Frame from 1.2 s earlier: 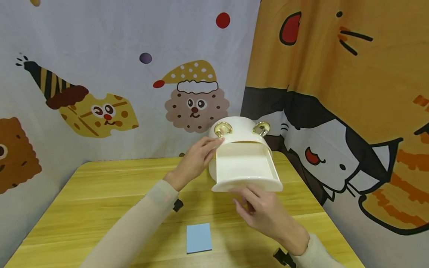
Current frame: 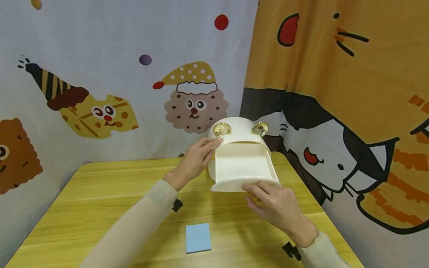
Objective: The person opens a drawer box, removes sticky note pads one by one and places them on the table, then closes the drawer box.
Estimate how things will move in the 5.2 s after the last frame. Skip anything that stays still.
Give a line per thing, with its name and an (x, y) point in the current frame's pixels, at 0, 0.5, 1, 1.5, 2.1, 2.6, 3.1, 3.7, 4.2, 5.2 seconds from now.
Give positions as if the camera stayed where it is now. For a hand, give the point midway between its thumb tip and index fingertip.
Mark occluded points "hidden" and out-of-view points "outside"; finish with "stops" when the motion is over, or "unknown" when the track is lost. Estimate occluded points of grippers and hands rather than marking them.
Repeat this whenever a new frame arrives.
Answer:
white arched drawer with gold knob: (245, 173) (245, 172) (246, 171) (246, 170) (247, 168) (247, 166) (246, 163) (245, 159) (244, 155) (242, 152)
right hand: (246, 194) (248, 191) (251, 187) (252, 185) (253, 182) (251, 179) (249, 174) (247, 168) (244, 163) (241, 158)

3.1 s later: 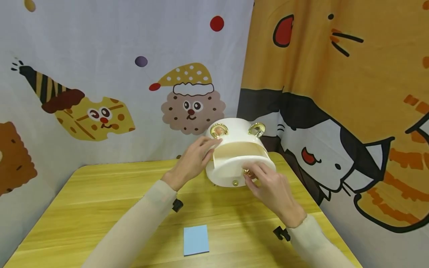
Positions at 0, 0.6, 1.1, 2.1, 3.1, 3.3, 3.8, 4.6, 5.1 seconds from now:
white arched drawer with gold knob: (243, 164) (242, 159) (241, 156) (239, 153) stops
right hand: (246, 174) (244, 168) (242, 164) (239, 159) (240, 166) (240, 169) (239, 171) stops

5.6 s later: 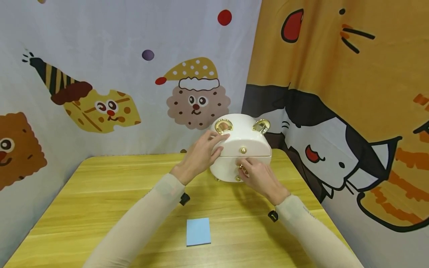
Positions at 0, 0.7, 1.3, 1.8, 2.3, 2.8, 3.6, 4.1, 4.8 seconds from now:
white rectangular drawer with gold knob: (240, 166) (240, 167) (241, 169) (242, 170) (243, 173) (244, 177) (245, 181) (246, 184) (246, 187)
right hand: (240, 169) (240, 171) (242, 174) (243, 178) (245, 183) (246, 187) (247, 192) (249, 196) (248, 198)

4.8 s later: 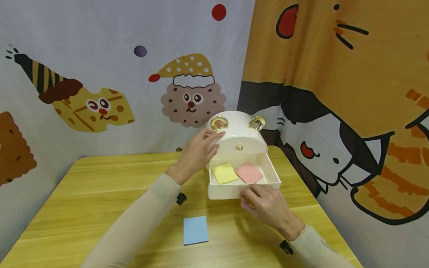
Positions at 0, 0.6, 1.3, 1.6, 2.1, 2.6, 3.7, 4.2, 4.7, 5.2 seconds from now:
yellow sticky note pad: (225, 173) (225, 173) (225, 173) (225, 173) (225, 173) (225, 173) (225, 173) (225, 173) (234, 172) (232, 173)
right hand: (245, 196) (245, 197) (247, 199) (252, 197) (245, 183) (236, 170) (225, 180) stops

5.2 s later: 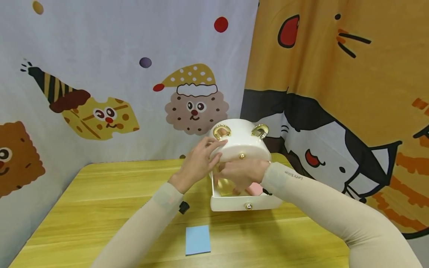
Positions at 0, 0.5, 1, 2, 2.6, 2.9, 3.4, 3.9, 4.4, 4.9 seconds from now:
yellow sticky note pad: (227, 185) (229, 183) (230, 178) (233, 175) (232, 178) (233, 184) (231, 195) (231, 203) (228, 211) (226, 218)
right hand: (228, 191) (227, 189) (228, 182) (231, 178) (229, 183) (228, 189) (229, 201) (228, 210) (225, 218) (223, 225)

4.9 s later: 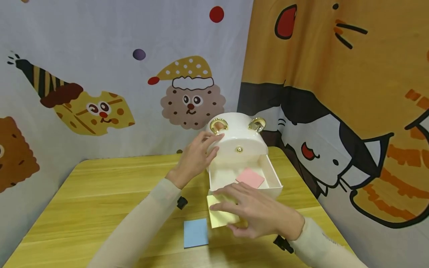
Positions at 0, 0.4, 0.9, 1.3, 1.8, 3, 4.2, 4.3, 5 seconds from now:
yellow sticky note pad: (223, 212) (221, 218) (220, 222) (220, 225) (220, 229) stops
right hand: (220, 218) (218, 225) (217, 230) (218, 232) (219, 237) (220, 239) (216, 230) (215, 228) (221, 208)

